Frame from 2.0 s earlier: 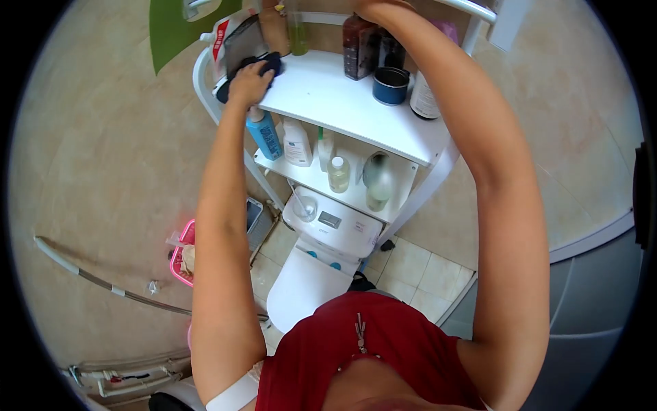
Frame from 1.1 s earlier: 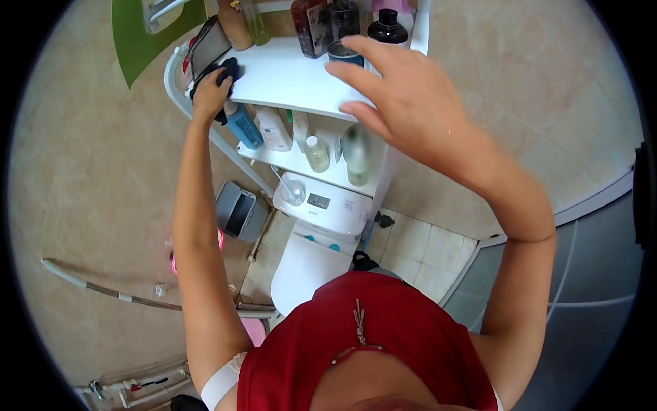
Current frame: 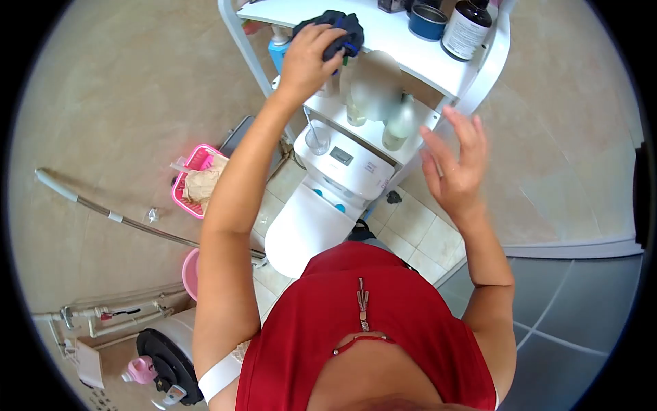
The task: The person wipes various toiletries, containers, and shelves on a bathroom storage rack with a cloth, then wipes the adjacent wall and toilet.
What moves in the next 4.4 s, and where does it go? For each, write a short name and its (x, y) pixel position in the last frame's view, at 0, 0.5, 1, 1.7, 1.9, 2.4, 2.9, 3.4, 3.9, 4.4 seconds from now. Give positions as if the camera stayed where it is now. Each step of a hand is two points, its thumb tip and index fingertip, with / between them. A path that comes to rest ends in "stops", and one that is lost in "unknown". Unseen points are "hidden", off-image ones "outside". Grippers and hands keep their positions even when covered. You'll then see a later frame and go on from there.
dark navy cleaning cloth: (335, 33) (321, 137) (366, 179) (375, 177) (371, 175) (366, 177) (392, 176) (391, 185) (379, 185) (386, 177)
small clear bottle with white cap: (356, 109) (356, 109) (356, 109) (337, 114) (283, 54) outside outside outside stops
pale green pump bottle: (398, 127) (398, 127) (398, 127) (398, 127) (398, 127) (398, 127) (398, 127) (397, 132) outside outside
left hand: (339, 52)/(342, 31) (314, 124)/(323, 122) (338, 145)/(333, 143) (349, 117)/(332, 109) (303, 60)/(280, 52) outside (373, 85)/(365, 76) (403, 148)/(389, 127) outside outside
right hand: (429, 150)/(425, 131) (327, 173)/(342, 127) (380, 198)/(367, 174) (389, 201)/(379, 174) (384, 197)/(375, 170) (378, 199)/(369, 172) (400, 201)/(397, 170) (400, 207)/(393, 178) (392, 207)/(380, 179) (399, 200)/(389, 170)

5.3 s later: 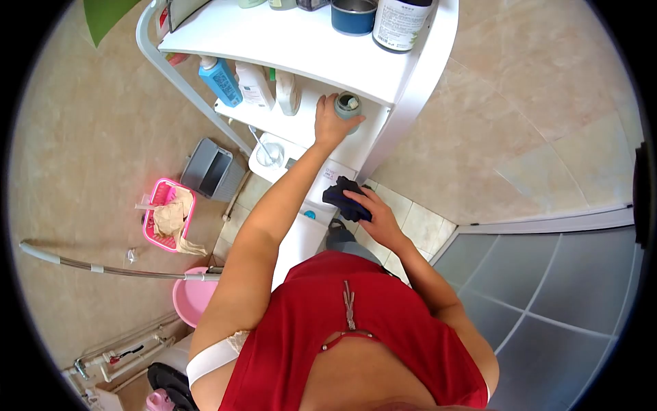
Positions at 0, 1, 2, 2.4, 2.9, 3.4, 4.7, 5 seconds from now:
dark navy cleaning cloth: (346, 198) (321, 208) (317, 205) (295, 161) (306, 136) (305, 137) (324, 140) (325, 141)
gray-green toothbrush jar: (347, 111) (190, 40) (306, 5) stops
pink and white detergent pouch: (168, 31) (168, 31) (168, 31) (168, 31) (170, 34) (141, 86) (81, 104) (148, 19)
left hand: (361, 119)/(334, 93) (191, 38)/(176, 25) (150, 25)/(142, 22) (156, 74)/(157, 70) (168, 60)/(169, 56) (135, 116)/(138, 116) (98, 156)/(105, 144) (138, 68)/(148, 61)
right hand: (362, 221)/(349, 192) (340, 225)/(321, 202) (339, 223)/(317, 197) (315, 184)/(298, 154) (312, 155)/(298, 136) (311, 153)/(298, 136) (316, 150)/(314, 133) (316, 151)/(314, 133)

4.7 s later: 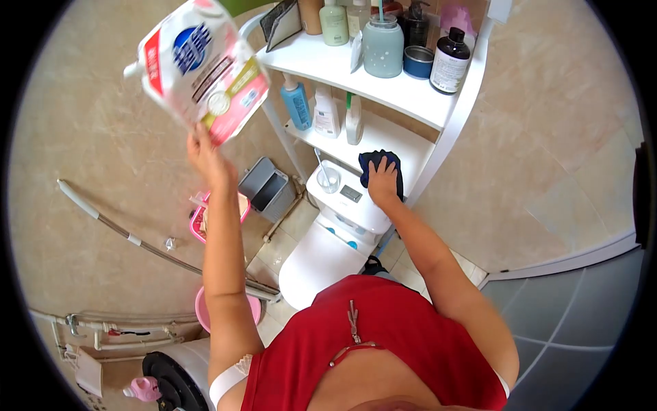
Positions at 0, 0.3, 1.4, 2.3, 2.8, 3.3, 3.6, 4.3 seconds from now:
dark navy cleaning cloth: (380, 169) (381, 169) (384, 172) (376, 232) (372, 217) (372, 218) (373, 227) (426, 167)
pink and white detergent pouch: (203, 72) (269, 31) (273, 15) stops
clear plastic cup with toothbrush: (327, 180) (327, 180) (327, 180) (329, 180) (322, 201) (298, 76) (317, 51) (319, 45)
left hand: (198, 123)/(205, 117) (249, 68)/(257, 66) (266, 111)/(247, 108) (329, 196)/(322, 183) (319, 212)/(315, 212) (290, 84)/(279, 85) (316, 49)/(303, 44) (414, 124)/(418, 104)
right hand: (373, 176)/(372, 162) (372, 177)/(372, 162) (376, 180)/(375, 166) (374, 244)/(370, 232) (371, 229)/(365, 218) (370, 229)/(365, 221) (384, 240)/(372, 224) (426, 180)/(425, 165)

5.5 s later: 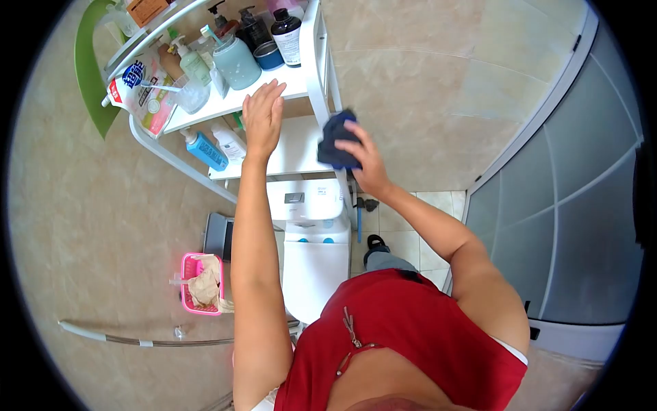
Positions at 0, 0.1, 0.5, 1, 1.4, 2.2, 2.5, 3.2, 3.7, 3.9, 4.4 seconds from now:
dark navy cleaning cloth: (340, 141) (339, 93) (310, 22) (322, 78) (319, 84) outside (331, 14) outside outside outside outside
left hand: (280, 99)/(284, 86) (280, 100)/(283, 88) (278, 97)/(282, 85) (313, 68)/(288, 61) (310, 70)/(281, 64) (310, 77)/(282, 67) (308, 78)/(283, 66) (309, 78)/(285, 66) (310, 78)/(287, 65) (311, 77)/(287, 65) (308, 81)/(282, 69)
right hand: (350, 159)/(340, 146) (351, 117)/(342, 92) (327, 39)/(317, 18) (332, 100)/(325, 82) (329, 105)/(324, 78) outside (330, 23)/(325, 15) outside (311, 4)/outside outside outside

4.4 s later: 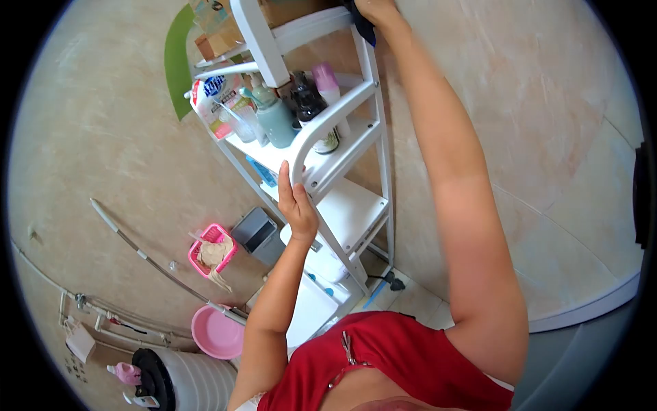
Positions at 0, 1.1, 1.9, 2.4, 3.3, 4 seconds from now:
dark navy cleaning cloth: (361, 18) (309, 193) (353, 227) (382, 226) (398, 185) (389, 223)
left hand: (296, 184)/(280, 162) (236, 206)/(247, 183) (317, 191)/(278, 175) (319, 192)/(286, 175) (315, 193)/(289, 178) (316, 193)/(292, 177)
right hand: outside (300, 232)/(298, 218) (352, 246)/(351, 234) (373, 236)/(381, 228) (392, 203)/(399, 191) (392, 227)/(396, 218)

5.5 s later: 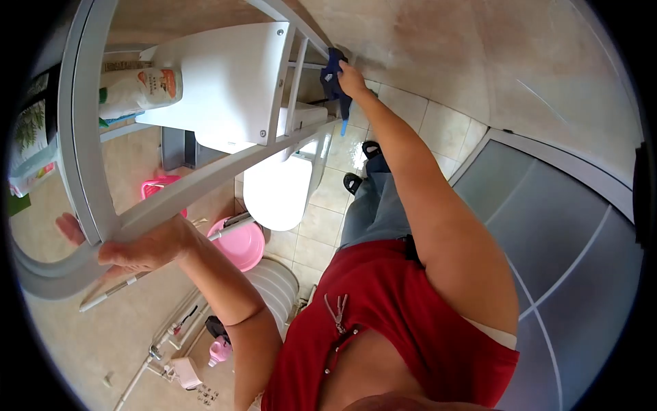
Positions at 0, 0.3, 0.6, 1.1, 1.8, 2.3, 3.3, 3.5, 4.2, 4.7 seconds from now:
dark navy cleaning cloth: (335, 76) (349, 76) (313, 47) (326, 43) (343, 65) (326, 108) (331, 65) (340, 62) (336, 59) (341, 30)
left hand: (101, 248)/(62, 245) (160, 203)/(112, 202) (250, 149)/(212, 142) (247, 159)/(236, 132) (269, 157)/(245, 137) (273, 157)/(247, 138) (252, 155)/(223, 154) (241, 145)/(229, 149) (296, 136)/(277, 131) (300, 148)/(289, 135)
right hand: (337, 73)/(340, 60) (349, 78)/(359, 62) (311, 57)/(323, 34) (314, 55)/(328, 45) (336, 71)/(345, 65) (332, 115)/(327, 106) (336, 82)/(334, 76) (341, 72)/(333, 64) (338, 69)/(329, 63) (364, 33)/(363, 29)

